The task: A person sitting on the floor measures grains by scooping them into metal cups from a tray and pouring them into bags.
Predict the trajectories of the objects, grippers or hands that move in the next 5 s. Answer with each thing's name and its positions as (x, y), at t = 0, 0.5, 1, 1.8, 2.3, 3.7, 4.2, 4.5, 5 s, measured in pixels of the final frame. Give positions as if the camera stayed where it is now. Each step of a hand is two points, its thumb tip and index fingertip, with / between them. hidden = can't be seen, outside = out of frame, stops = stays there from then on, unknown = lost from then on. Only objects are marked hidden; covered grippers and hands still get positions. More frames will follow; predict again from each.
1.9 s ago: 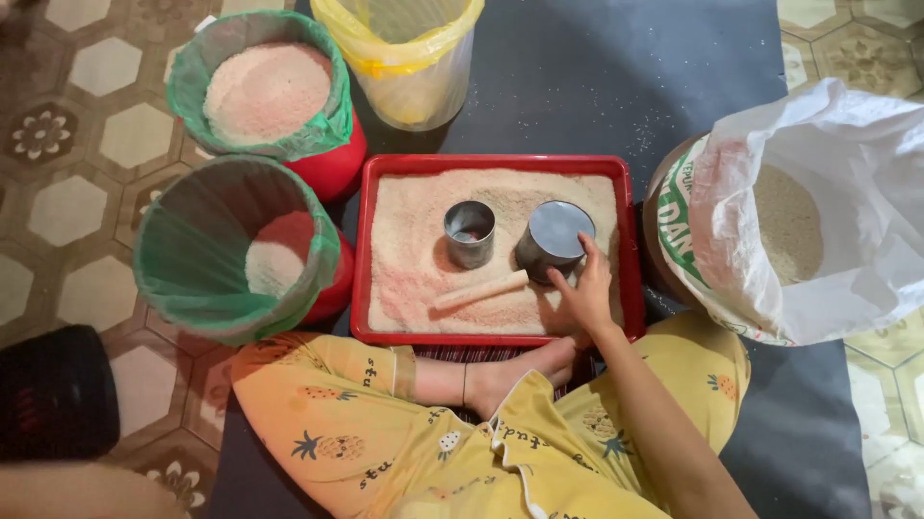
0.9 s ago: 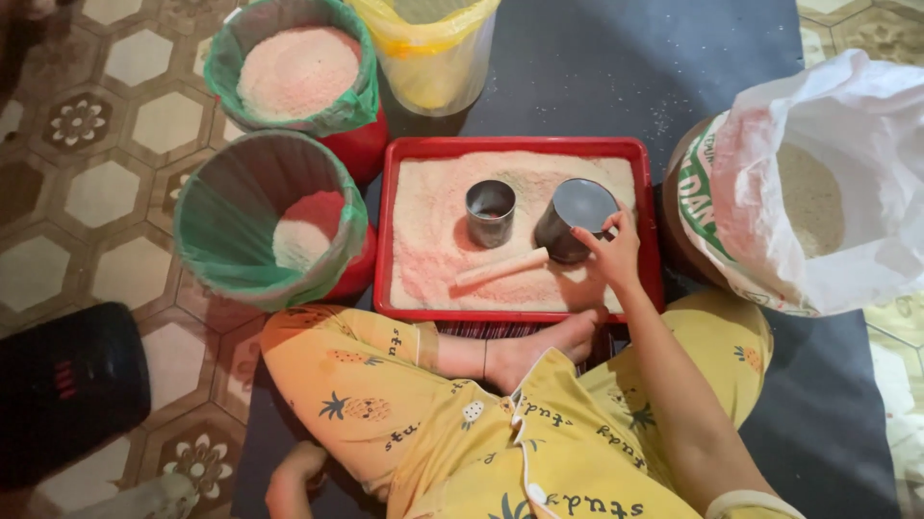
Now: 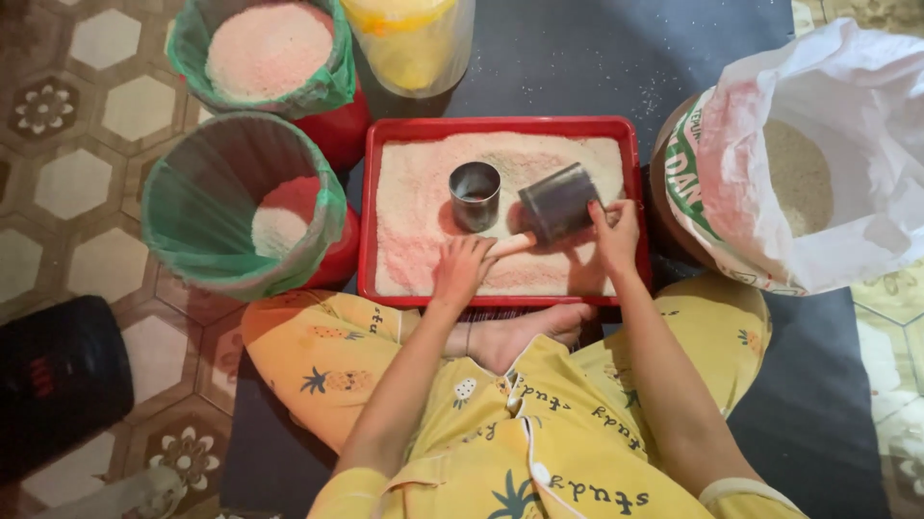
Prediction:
small steel cup: (475, 196) (475, 196) (468, 192) (469, 176) (495, 197) (497, 203) (498, 203) (493, 190) (233, 275)
large dark metal cup: (560, 203) (568, 191) (585, 193) (581, 193) (558, 137) (587, 190) stops
white leveling stick: (500, 248) (411, 211) (401, 239) (401, 239) (401, 239) (511, 193) (499, 237) stops
left hand: (498, 257)/(497, 236) (421, 225)/(408, 213) (487, 206)/(478, 195) (492, 194)/(490, 187) (504, 229)/(502, 206) (495, 210)/(497, 195) (519, 230)/(473, 179) (519, 216)/(469, 166) (290, 288)/(180, 263)
right hand: (588, 202)/(607, 206) (542, 236)/(587, 177) (551, 221)/(592, 181) (547, 216)/(607, 184) (524, 192)/(575, 138) (560, 228)/(595, 184) stops

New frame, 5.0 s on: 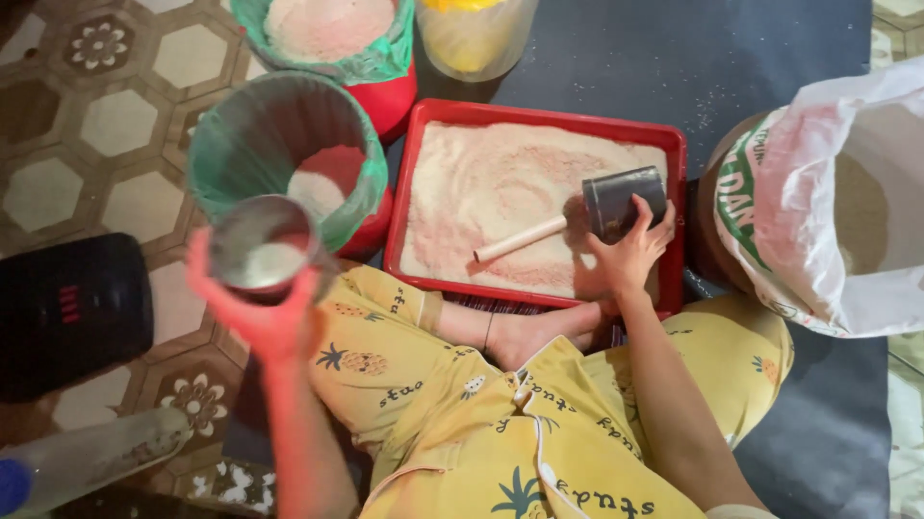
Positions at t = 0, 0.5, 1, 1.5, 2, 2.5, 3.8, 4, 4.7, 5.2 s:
small steel cup: (266, 249) (235, 228) (209, 183) (141, 128) (299, 139) (529, 164) (525, 180) (542, 176) (544, 191) (546, 191)
large dark metal cup: (624, 203) (624, 205) (624, 203) (624, 203) (624, 204) (623, 201) (625, 211) (635, 203) (611, 143) (606, 152)
left hand: (320, 269)/(216, 232) (277, 256)/(191, 191) (231, 238)/(178, 136) (117, 148)/(107, 61) (300, 181)/(303, 85) (547, 199)/(525, 154) (541, 196)/(535, 189) (557, 197)/(552, 194) (557, 225)/(548, 206) (514, 256)/(510, 237)
right hand: (591, 238)/(635, 197) (592, 237)/(634, 198) (590, 237)/(636, 198) (590, 236)/(635, 198) (592, 240)/(635, 198) (585, 236)/(632, 195) (618, 223)/(669, 212) (631, 219)/(682, 212) (572, 197)/(624, 145) (577, 208)/(601, 162)

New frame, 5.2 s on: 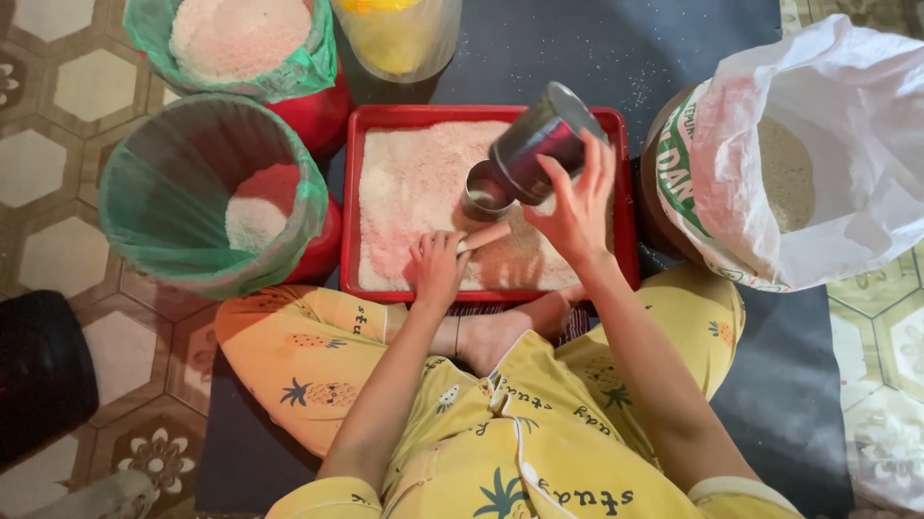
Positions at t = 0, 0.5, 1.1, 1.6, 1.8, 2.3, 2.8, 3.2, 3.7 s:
small steel cup: (487, 193) (487, 193) (487, 193) (497, 182) (480, 179) (212, 232) (113, 218) (177, 136) (489, 154)
large dark metal cup: (546, 143) (584, 187) stops
white leveling stick: (478, 241) (514, 187) (520, 196) (505, 239) stops
left hand: (472, 254)/(465, 235) (500, 206)/(497, 183) (499, 208)/(503, 190) (514, 212)/(474, 154) (506, 206)/(453, 151) (251, 241)/(163, 178) (179, 229)/(170, 169) (229, 164)/(218, 87) (498, 194)/(477, 124)
right hand: (525, 201)/(542, 154) (551, 221)/(585, 178) (554, 222)/(583, 177) stops

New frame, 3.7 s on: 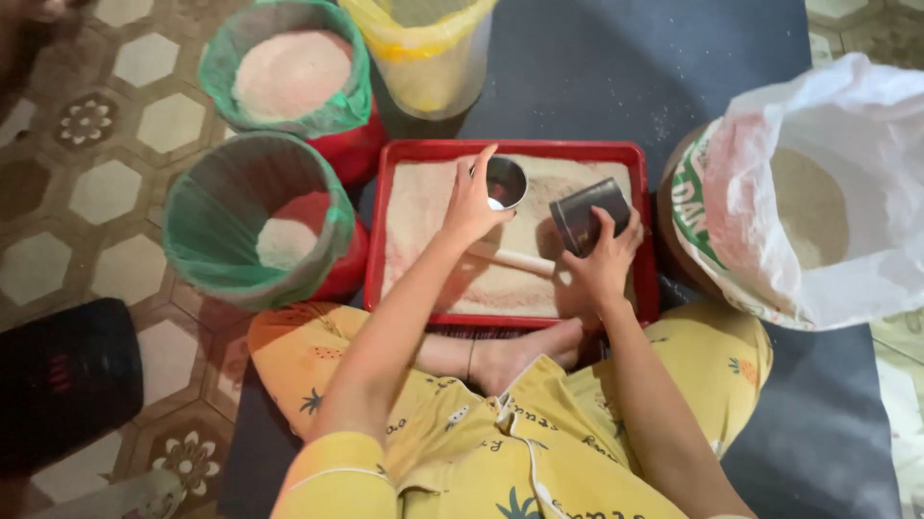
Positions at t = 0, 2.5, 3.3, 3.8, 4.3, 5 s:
small steel cup: (501, 183) (493, 215) stops
large dark metal cup: (591, 216) (591, 220) (594, 219) (599, 217) (592, 219) (594, 195)
right hand: (566, 256)/(595, 211) (566, 256)/(598, 211) (569, 256)/(600, 211) (575, 255)/(605, 208) (562, 257)/(598, 211) (565, 234)/(598, 185)

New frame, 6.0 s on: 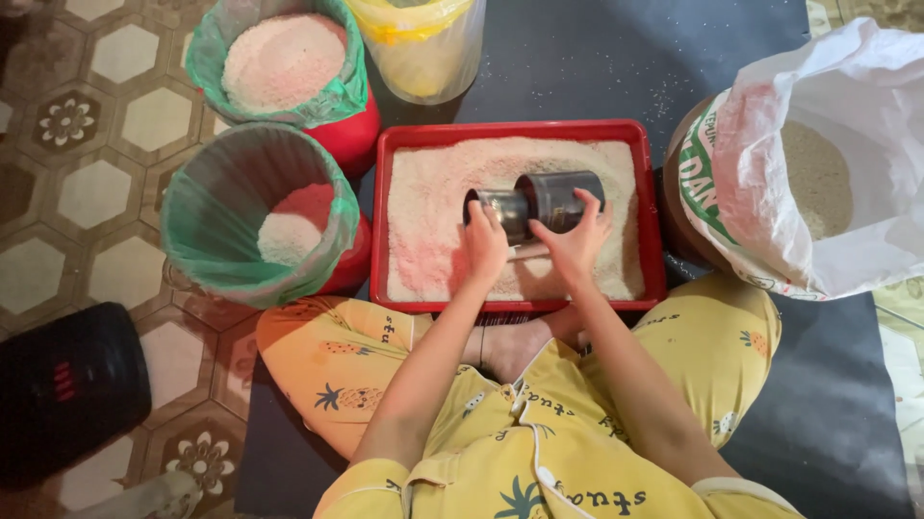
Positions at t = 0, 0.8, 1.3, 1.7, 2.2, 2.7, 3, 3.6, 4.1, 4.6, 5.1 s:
small steel cup: (498, 215) (503, 191) (502, 197) (502, 197) (502, 197) (502, 197) (502, 197) (502, 197) (506, 185) (419, 211) (211, 274)
large dark metal cup: (560, 200) (583, 156) (546, 141) (577, 176) (598, 192) stops
white leveling stick: (525, 251) (525, 251) (525, 251) (513, 239) (521, 231) (531, 184) (514, 247) (501, 246) stops
left hand: (492, 207)/(486, 209) (522, 211)/(519, 207) (482, 248)/(475, 243) (497, 250)/(498, 236) (506, 245)/(503, 228) (502, 199)/(504, 186) (493, 265)/(493, 240) (482, 249)/(470, 237) (532, 209)/(483, 164) (411, 212)/(385, 196) (236, 260)/(191, 232)
right hand: (524, 225)/(573, 190) (544, 194)/(595, 154) (530, 193)/(549, 146) (557, 225)/(571, 184) (572, 227)/(601, 185) (568, 224)/(602, 185) (570, 228)/(603, 183) (565, 224)/(604, 185) (569, 226)/(605, 183) (565, 222)/(604, 184) (573, 230)/(600, 186)

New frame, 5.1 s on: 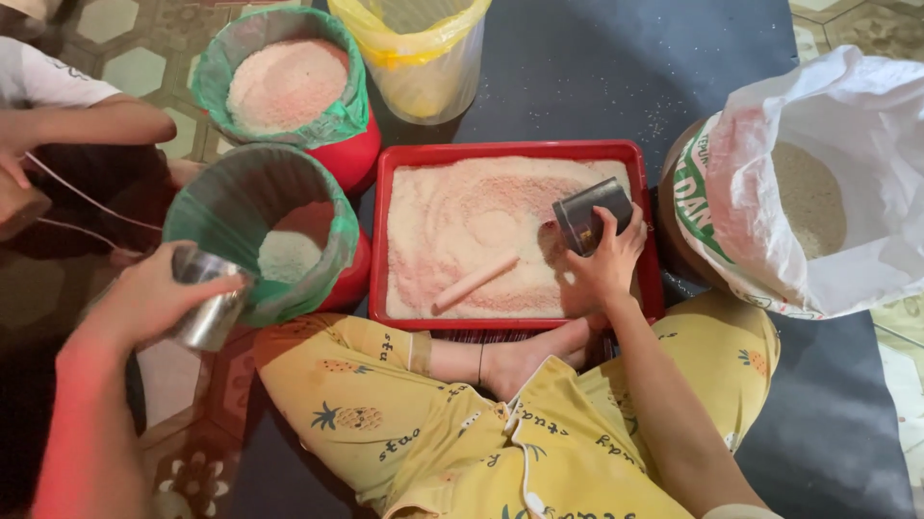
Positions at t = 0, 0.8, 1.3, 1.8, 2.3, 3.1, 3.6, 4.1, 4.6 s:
small steel cup: (209, 298) (188, 248) (427, 180) (504, 215) stops
left hand: (235, 285)/(190, 256) (216, 279)/(144, 232) (450, 219)/(424, 110) (523, 241)/(481, 193) (522, 232)/(511, 183) (523, 229)/(507, 184) (528, 241)/(507, 185) (358, 212)/(359, 223) (198, 323)/(145, 324)

